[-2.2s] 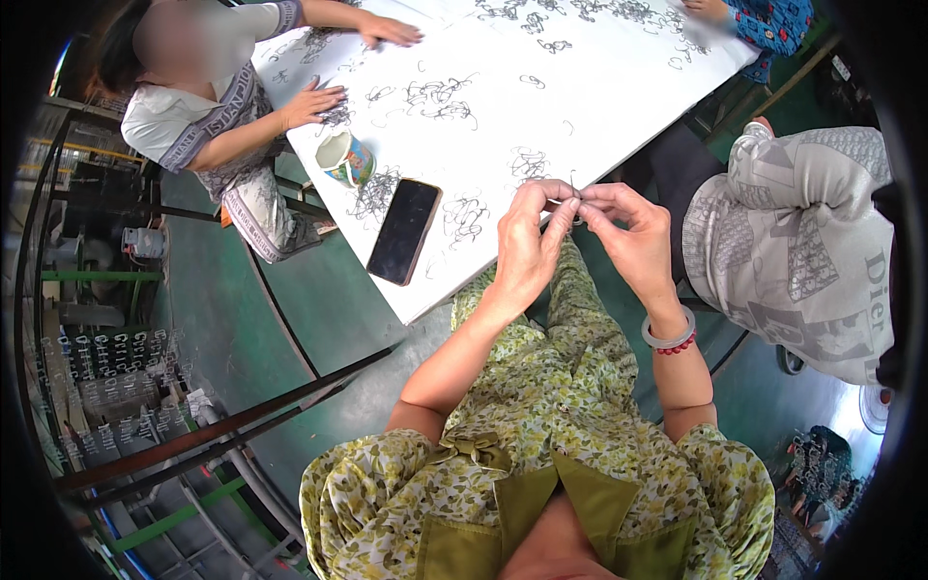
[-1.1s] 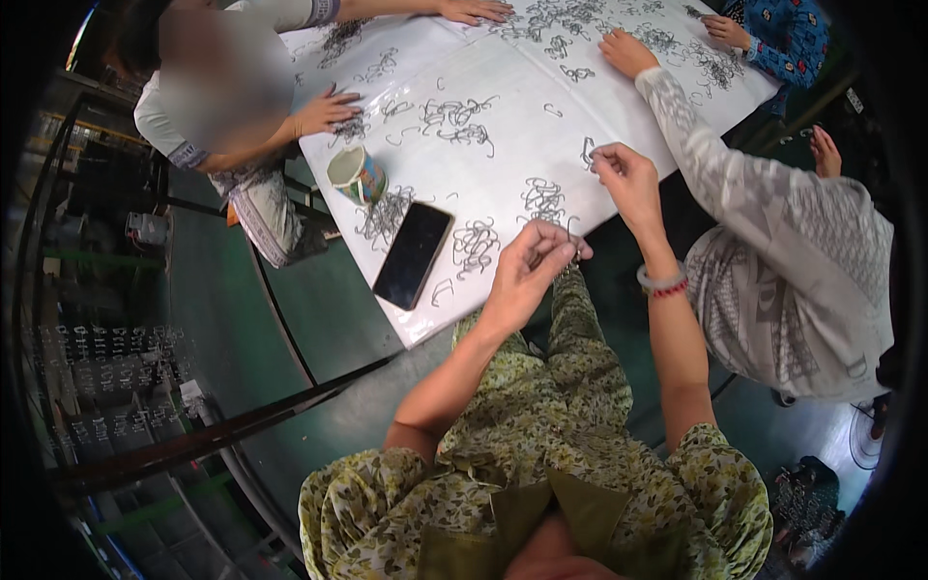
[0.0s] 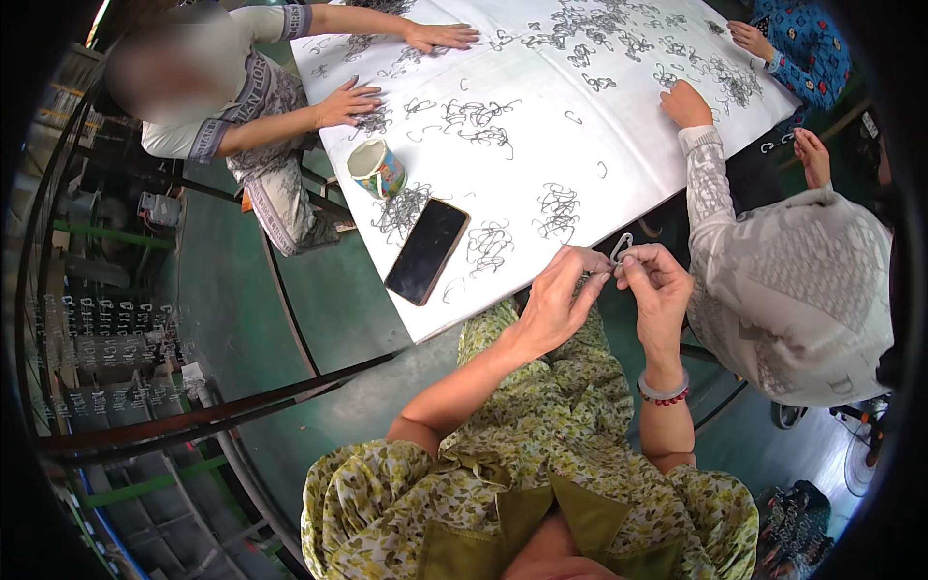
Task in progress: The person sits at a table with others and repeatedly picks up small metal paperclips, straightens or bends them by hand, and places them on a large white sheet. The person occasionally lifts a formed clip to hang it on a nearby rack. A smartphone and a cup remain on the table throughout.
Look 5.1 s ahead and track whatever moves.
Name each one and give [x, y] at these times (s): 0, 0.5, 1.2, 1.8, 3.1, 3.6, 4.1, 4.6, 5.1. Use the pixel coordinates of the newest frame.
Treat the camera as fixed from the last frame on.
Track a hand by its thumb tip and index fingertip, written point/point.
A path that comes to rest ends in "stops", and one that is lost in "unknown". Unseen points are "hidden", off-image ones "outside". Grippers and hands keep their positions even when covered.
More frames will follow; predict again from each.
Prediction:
chain of metal clips and wire hooks: [609, 268] [609, 258] [612, 278] [625, 281] [618, 244] [603, 259] [593, 250] [604, 251] [666, 291]
bent metal clip: [622, 246] [624, 247] [640, 249] hidden hidden hidden hidden hidden hidden
left hand: [599, 277]/[600, 267] [582, 254]/[572, 213] [524, 160]/[526, 157] [654, 237]/[648, 223] [611, 261]/[610, 252] [566, 222]/[558, 190] [487, 139]/[485, 136] [605, 223]/[601, 214] [718, 250]/[715, 225]
right hand: [625, 258]/[622, 260] [627, 259]/[625, 260] [646, 263]/[643, 261] [649, 260]/[648, 250] [631, 208]/[620, 190] [634, 234]/[642, 217] [618, 233]/[616, 217] [629, 225]/[626, 215] [707, 256]/[713, 237]

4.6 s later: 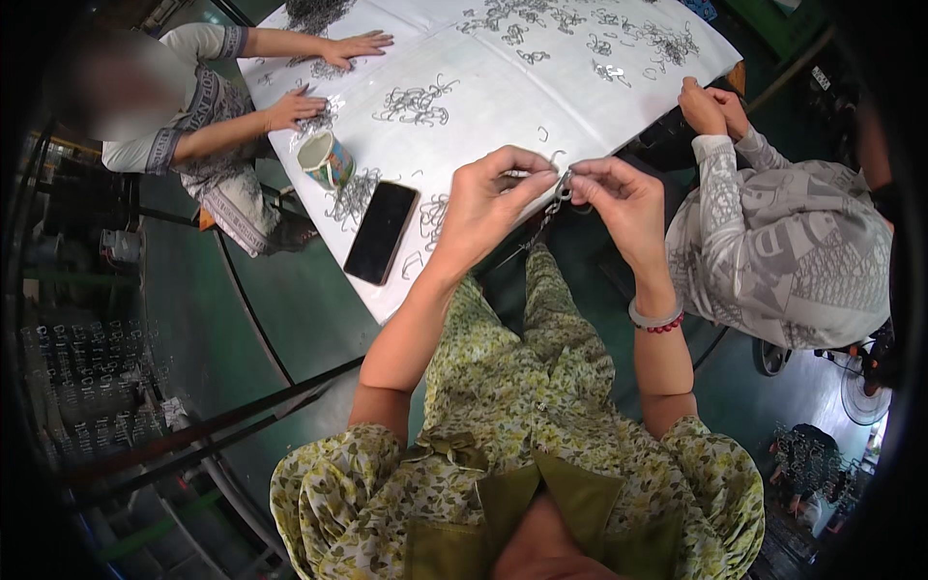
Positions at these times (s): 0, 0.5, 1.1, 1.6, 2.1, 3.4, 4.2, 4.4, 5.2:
chain of metal clips and wire hooks: [552, 207] [618, 233] [766, 451] [782, 514] hidden hidden hidden hidden hidden
left hand: [549, 180]/[545, 172] [664, 186]/[657, 163] [598, 271]/[603, 269] [503, 289]/[504, 288] [492, 276]/[495, 279] [544, 304]/[530, 305] [431, 140]/[431, 130] [416, 134]/[416, 127] [441, 143]/[441, 137]
right hand: [574, 180]/[570, 171] [654, 196]/[658, 177] [827, 429]/[834, 423] unknown

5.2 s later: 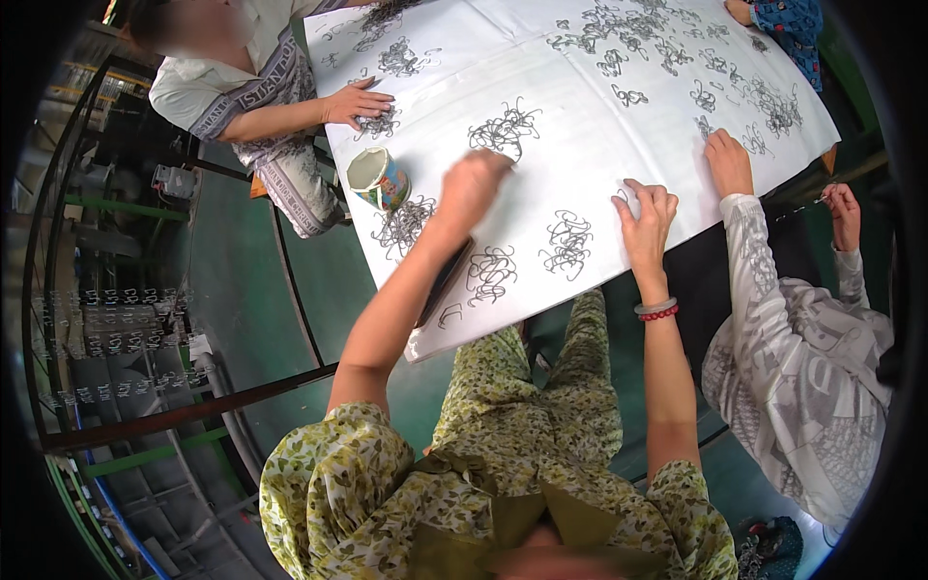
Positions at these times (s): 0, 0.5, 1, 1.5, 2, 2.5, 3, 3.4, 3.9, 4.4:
short chain of metal clips and wire hooks: hidden hidden hidden hidden [586, 282] [572, 302] [573, 303] [563, 298] [600, 285] [603, 309]
left hand: [509, 176]/[510, 168] [488, 159]/[488, 148] [461, 180]/[462, 175] [533, 242]/[529, 237] [579, 277]/[575, 268] [567, 308]/[568, 299] [566, 305]/[567, 300] [552, 300]/[554, 295] [579, 294]/[576, 282] [545, 245]/[542, 222]
right hand: [620, 200]/[628, 182] [647, 189]/[643, 177] [638, 106]/[641, 104] [605, 210]/[599, 181] [592, 287]/[594, 257] [630, 217]/[632, 191] [599, 134]/[597, 129] [599, 117]/[595, 119] [618, 280]/[626, 279] [609, 314]/[614, 316]

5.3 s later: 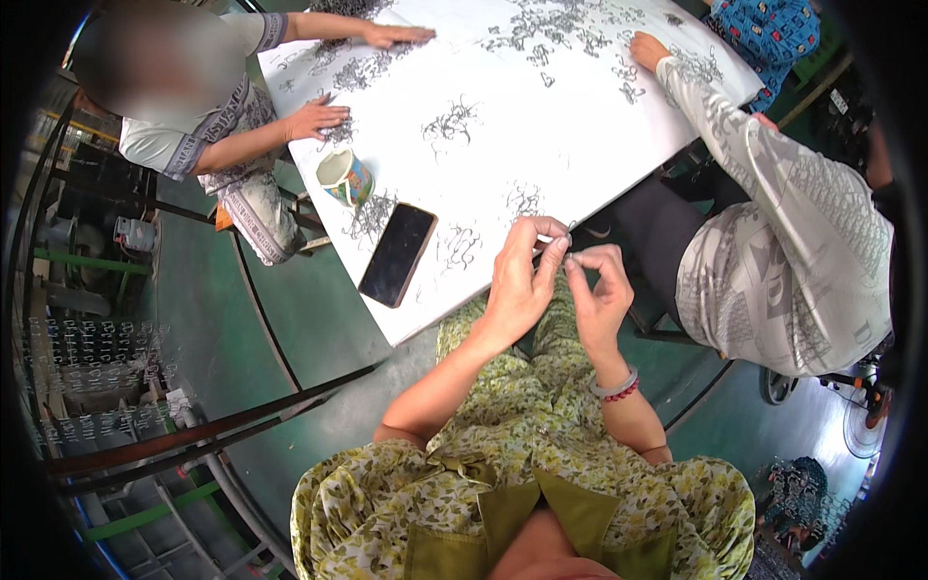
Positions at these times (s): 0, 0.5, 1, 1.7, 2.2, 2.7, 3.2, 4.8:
short chain of metal clips and wire hooks: [567, 254] [557, 242] [554, 255] [581, 258] [585, 272] [590, 275] [584, 267] [586, 253]
left hand: [561, 240]/[555, 234] [550, 252]/[549, 245] [545, 260]/[543, 254] [569, 272]/[564, 264] [523, 220]/[509, 193] [434, 165]/[431, 161] [575, 266]/[568, 256] [580, 275]/[574, 263]
right hand: [568, 263]/[575, 263] [583, 123]/[575, 109] [560, 109]/[567, 108] [587, 237]/[593, 228] [602, 270]/[623, 252] [609, 269]/[627, 251] [588, 276]/[607, 257] [603, 247]/[598, 206]

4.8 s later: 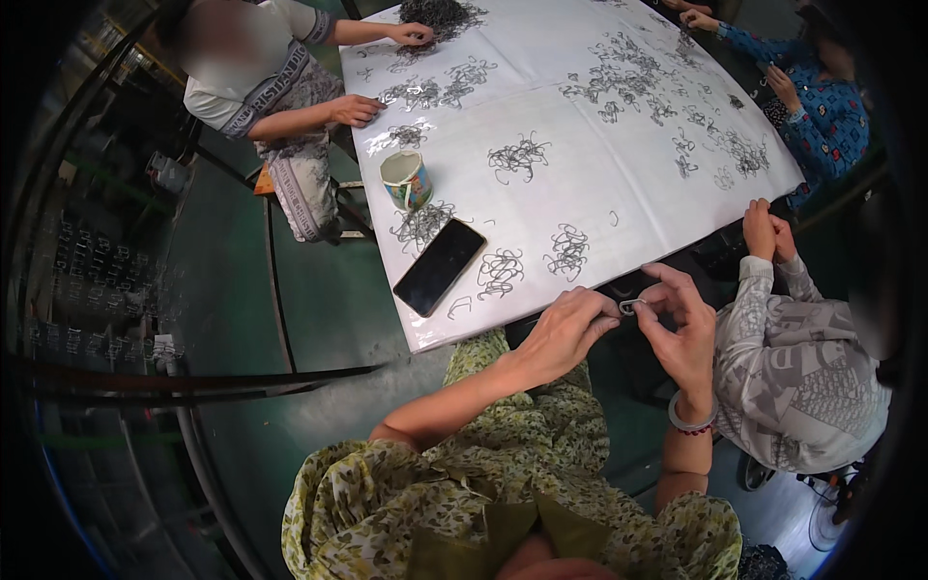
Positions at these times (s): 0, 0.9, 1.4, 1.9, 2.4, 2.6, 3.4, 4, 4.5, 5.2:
short chain of metal clips and wire hooks: [624, 307] [622, 307] [616, 308] [607, 305] [604, 324] [597, 328] [595, 333] [600, 331] [615, 321] [608, 322]
left hand: [612, 325]/[609, 313] [574, 246]/[570, 242] [610, 298]/[611, 293] [599, 306]/[598, 304] [596, 324]/[598, 317] [590, 328]/[589, 322] [586, 337]/[584, 331] [592, 334]/[592, 325] [609, 326]/[604, 314] [528, 178]/[527, 172]
right hand: [640, 306]/[646, 268] [630, 305]/[632, 296] [627, 308]/[628, 297] [679, 175]/[685, 171] [635, 180]/[630, 180] [627, 183]/[626, 185] [629, 201]/[631, 202] [637, 220]/[636, 219] [627, 322]/[627, 307] [632, 319]/[632, 304]

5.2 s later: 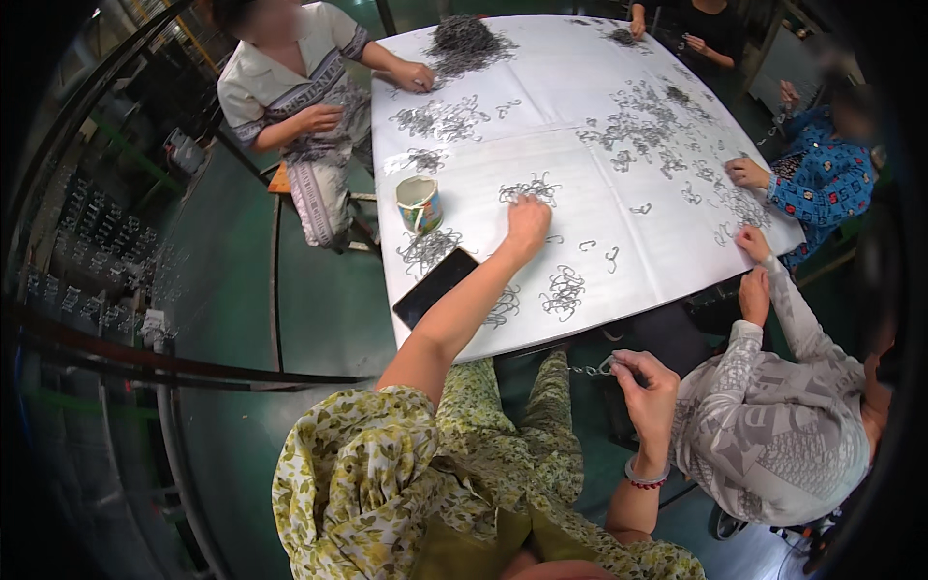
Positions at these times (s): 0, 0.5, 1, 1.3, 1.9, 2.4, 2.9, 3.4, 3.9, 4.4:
short chain of metal clips and wire hooks: [594, 368] [589, 370] [591, 359] [592, 358] [586, 354] [608, 346] [589, 349] [591, 354] [603, 348] [599, 347]
bent metal clip: [612, 254] [612, 254] [612, 254] [612, 254] [618, 241] [616, 334] [606, 339] [603, 344] hidden hidden
left hand: [535, 221]/[535, 214] [494, 206]/[494, 200] [583, 345]/[586, 341] [591, 352]/[590, 346] [575, 350]/[575, 347] [602, 352]/[600, 343] [536, 234]/[528, 228] [538, 249]/[539, 245] [599, 345]/[597, 337] [592, 347]/[590, 345]
right hand: [618, 367]/[619, 353] [606, 366]/[612, 351] [598, 363]/[602, 353] [595, 364]/[600, 354] [615, 247]/[621, 246] [620, 341]/[623, 335] [609, 348]/[628, 333] [607, 353]/[624, 341] [601, 359]/[620, 352] [608, 263]/[608, 250]

